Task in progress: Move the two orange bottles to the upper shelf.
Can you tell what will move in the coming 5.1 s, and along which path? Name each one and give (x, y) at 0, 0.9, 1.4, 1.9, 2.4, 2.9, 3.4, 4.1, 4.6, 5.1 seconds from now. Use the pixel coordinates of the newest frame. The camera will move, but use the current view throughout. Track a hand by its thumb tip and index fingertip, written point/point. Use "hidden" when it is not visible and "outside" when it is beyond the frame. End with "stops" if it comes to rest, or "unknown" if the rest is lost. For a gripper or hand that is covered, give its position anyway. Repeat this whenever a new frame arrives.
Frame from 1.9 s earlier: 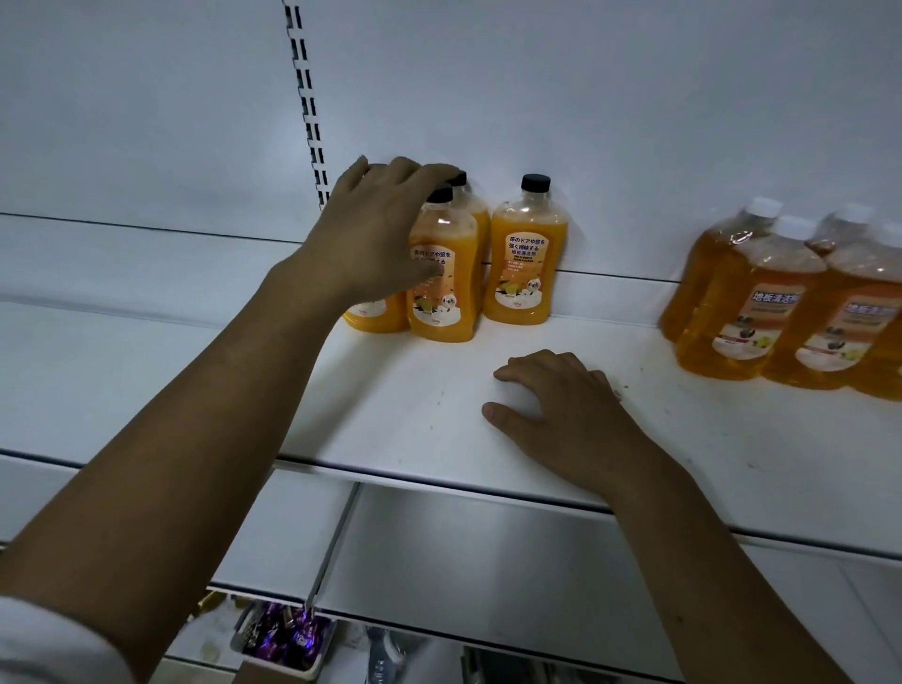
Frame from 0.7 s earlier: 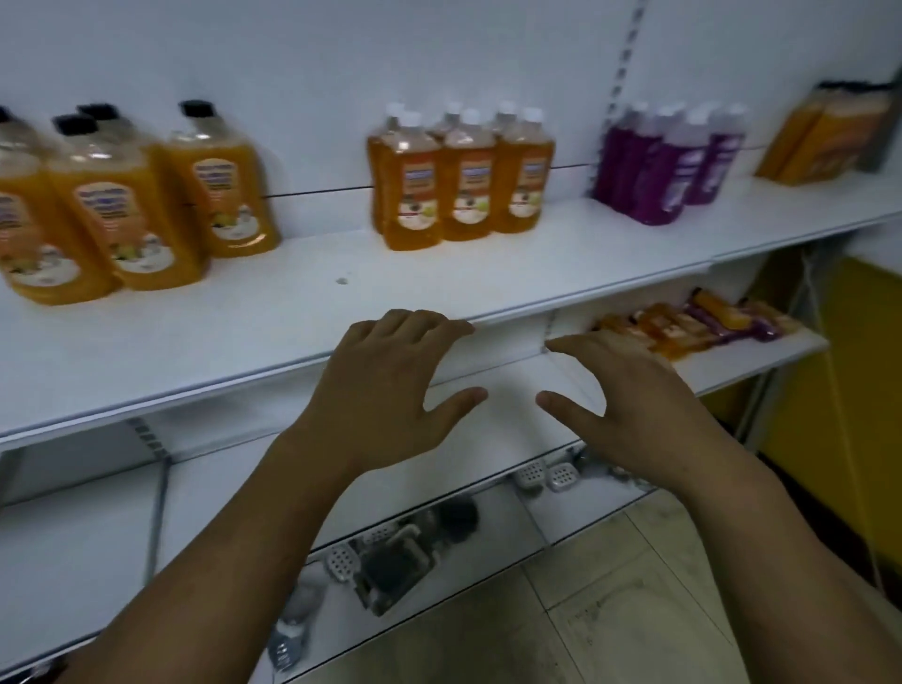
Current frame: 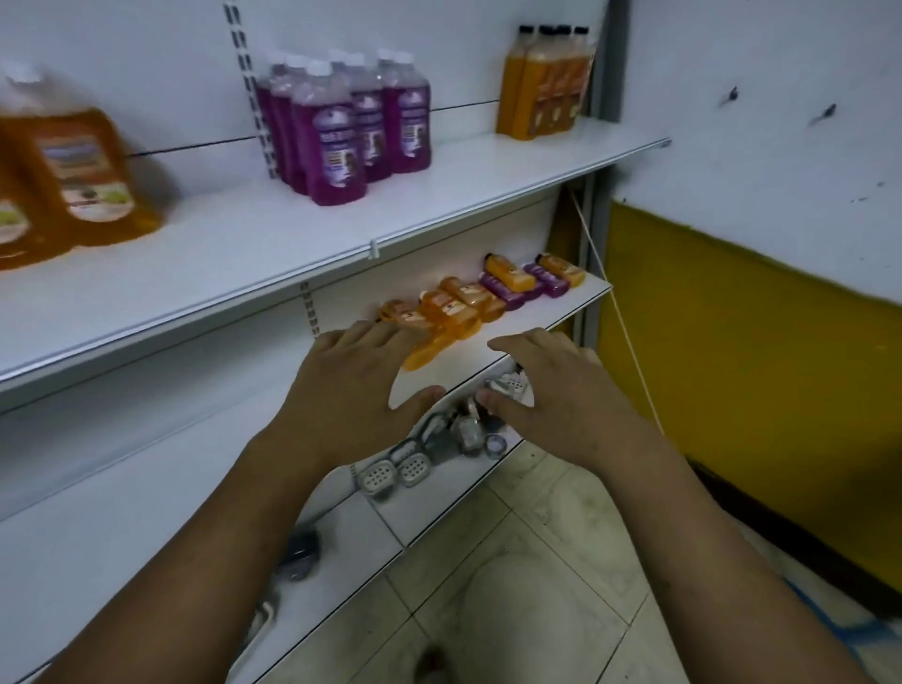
clear orange bottle with white cap: (404, 316) (404, 316) (405, 322) (395, 332) (404, 360) (410, 425) (318, 527) outside outside outside
clear orange bottle with white cap: (447, 310) (447, 310) (447, 310) (446, 311) (464, 310) (476, 344) (414, 346) (147, 278) (42, 208) (23, 197)
left hand: (441, 383)/(426, 336) (465, 298)/(436, 299) (428, 318)/(397, 322) (416, 316)/(401, 335) (438, 345)/(427, 350) (475, 370)/(442, 378) (461, 447)/(400, 454) outside outside outside
right hand: (480, 383)/(487, 336) (505, 285)/(496, 272) (475, 303)/(476, 294) (459, 311)/(462, 312) (481, 317)/(464, 320) (512, 339)/(478, 331) (484, 349)/(442, 330) (184, 304)/(151, 251) (14, 224)/(7, 168) outside

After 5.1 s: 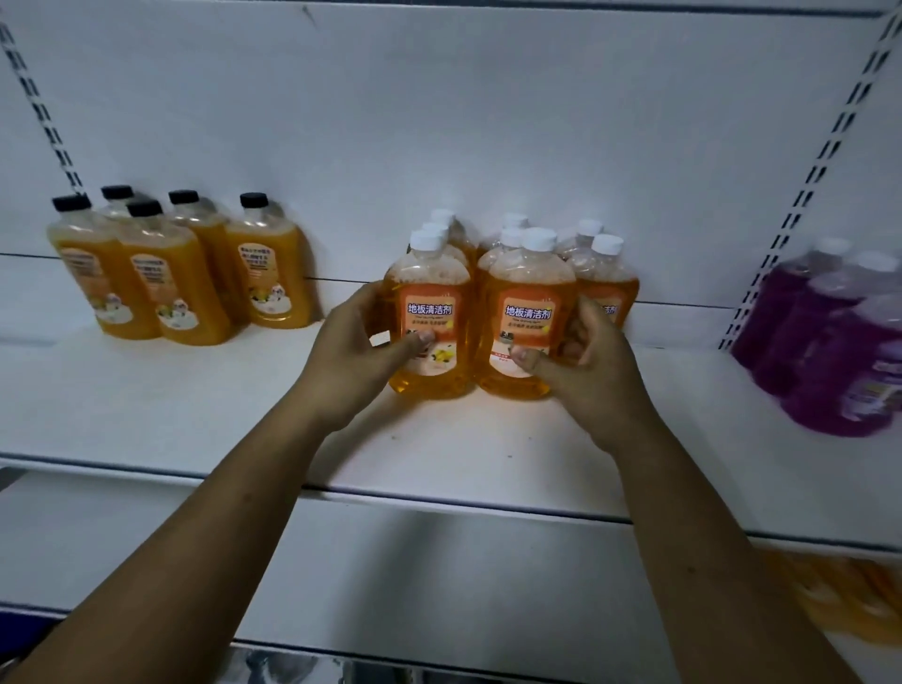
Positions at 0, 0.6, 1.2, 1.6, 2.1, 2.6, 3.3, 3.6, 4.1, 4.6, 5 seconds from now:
clear orange bottle with white cap: (527, 319) (517, 329) (513, 330) (510, 348) stops
opaque orange bottle with black cap: (795, 594) (795, 594) (795, 594) (795, 594) (795, 594) (795, 594) (795, 594) (781, 581) (751, 594) (759, 620) outside
opaque orange bottle with black cap: (809, 577) (809, 577) (809, 577) (809, 577) (809, 577) (809, 577) (809, 577) (809, 575) (772, 591) (787, 620) (809, 675)
left hand: (431, 330)/(411, 283) (425, 335)/(398, 273) (422, 334)/(394, 278) (422, 339)/(362, 265) (683, 572)/(655, 479) outside (846, 631)/(787, 581) (801, 604)/(737, 572) (763, 592)/(737, 594) (793, 646)/(734, 616) outside
right hand: (511, 347)/(541, 294) (504, 353)/(548, 294) (500, 355)/(541, 295) (521, 360)/(572, 304) (776, 587)/(799, 523) outside outside (836, 604)/(834, 567) (788, 615)/(792, 606) (838, 659)/(802, 627) outside/(846, 678)

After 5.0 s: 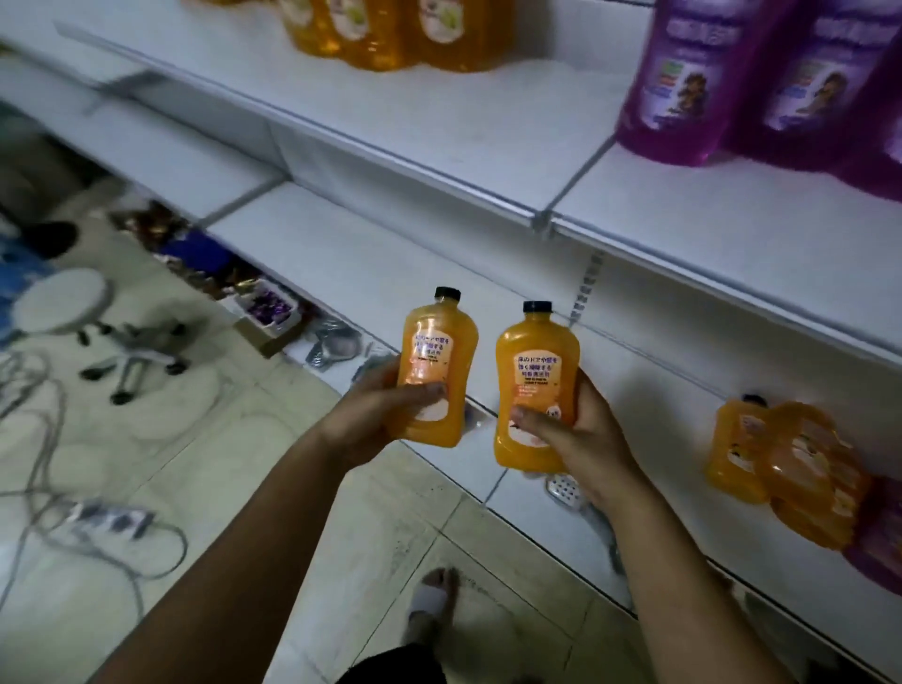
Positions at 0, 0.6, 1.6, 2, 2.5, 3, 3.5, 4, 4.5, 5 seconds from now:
opaque orange bottle with black cap: (435, 369) outside outside outside outside outside outside outside outside outside
opaque orange bottle with black cap: (537, 388) (122, 249) outside outside outside outside outside outside stops
left hand: (441, 394)/(440, 366) outside outside outside outside outside outside outside outside outside
right hand: (511, 413)/(533, 374) (46, 284)/(101, 236) outside outside outside outside outside outside outside (149, 25)/outside

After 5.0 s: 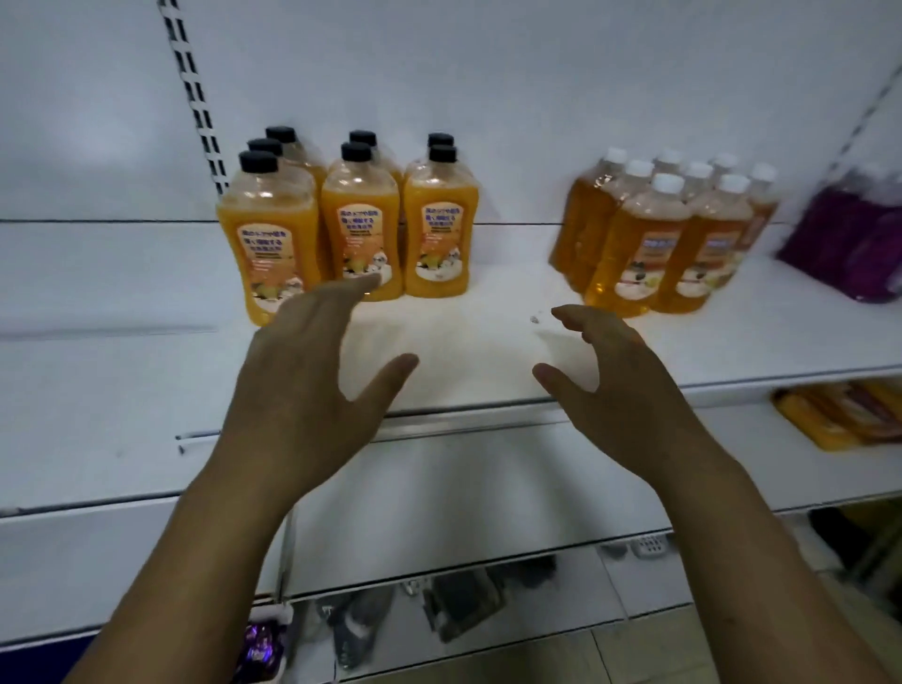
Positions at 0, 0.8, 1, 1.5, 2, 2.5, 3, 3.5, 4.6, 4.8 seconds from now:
opaque orange bottle with black cap: (815, 420) (815, 420) (815, 420) (815, 420) (815, 420) (815, 420) (813, 416) (829, 421) outside outside
clear orange bottle with white cap: hidden (847, 406) (847, 406) (847, 406) (847, 406) (847, 406) (846, 405) (863, 404) outside outside
left hand: (412, 358)/(370, 282) outside outside outside outside (878, 443)/(829, 435) (826, 423)/(819, 439) (850, 430)/(833, 441) outside outside
right hand: (535, 368)/(555, 307) outside outside outside outside outside (862, 406)/(854, 414) (884, 403)/(867, 407) outside outside

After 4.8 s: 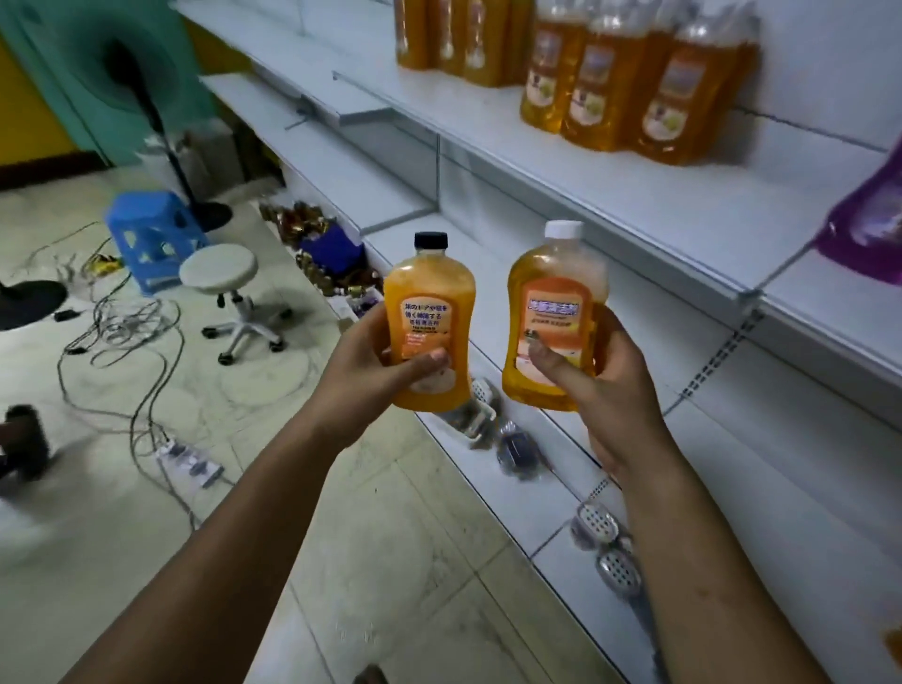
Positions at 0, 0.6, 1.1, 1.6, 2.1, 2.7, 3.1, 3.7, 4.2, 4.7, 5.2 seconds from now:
opaque orange bottle with black cap: (430, 326) (422, 116) (501, 53) (523, 36) (522, 45) (468, 58) (406, 34) (404, 18) (434, 24) (436, 24) (419, 12)
clear orange bottle with white cap: (555, 320) (613, 113) (691, 65) (670, 102) stops
left hand: (441, 352)/(427, 308) (429, 140)/(423, 99) (504, 68)/(505, 31) (520, 51)/(527, 15) (517, 55)/(526, 27) (486, 56)/(468, 17) (421, 23)/outside (414, 24)/outside (446, 26)/outside (448, 29)/outside (423, 17)/outside
right hand: (528, 341)/(553, 310) (573, 123)/(631, 96) (650, 73)/(708, 44) (634, 104)/(703, 69) (638, 105)/(715, 69) (520, 87)/(555, 52) (430, 89)/(457, 56) (400, 83)/(433, 91) (402, 88)/(433, 95) stops

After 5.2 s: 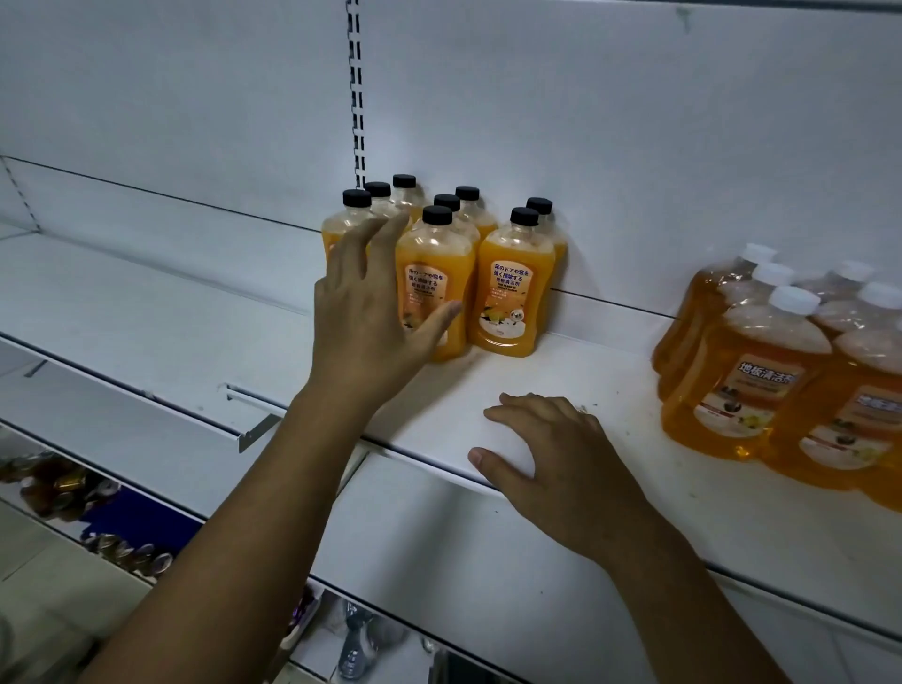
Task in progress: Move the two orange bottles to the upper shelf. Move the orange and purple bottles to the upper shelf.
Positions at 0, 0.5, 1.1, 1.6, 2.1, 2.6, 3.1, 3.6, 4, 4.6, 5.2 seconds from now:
left hand: (457, 302)/(397, 218) (501, 461)/(481, 375) outside unknown
right hand: (475, 447)/(484, 409) (515, 467)/(538, 419) outside unknown

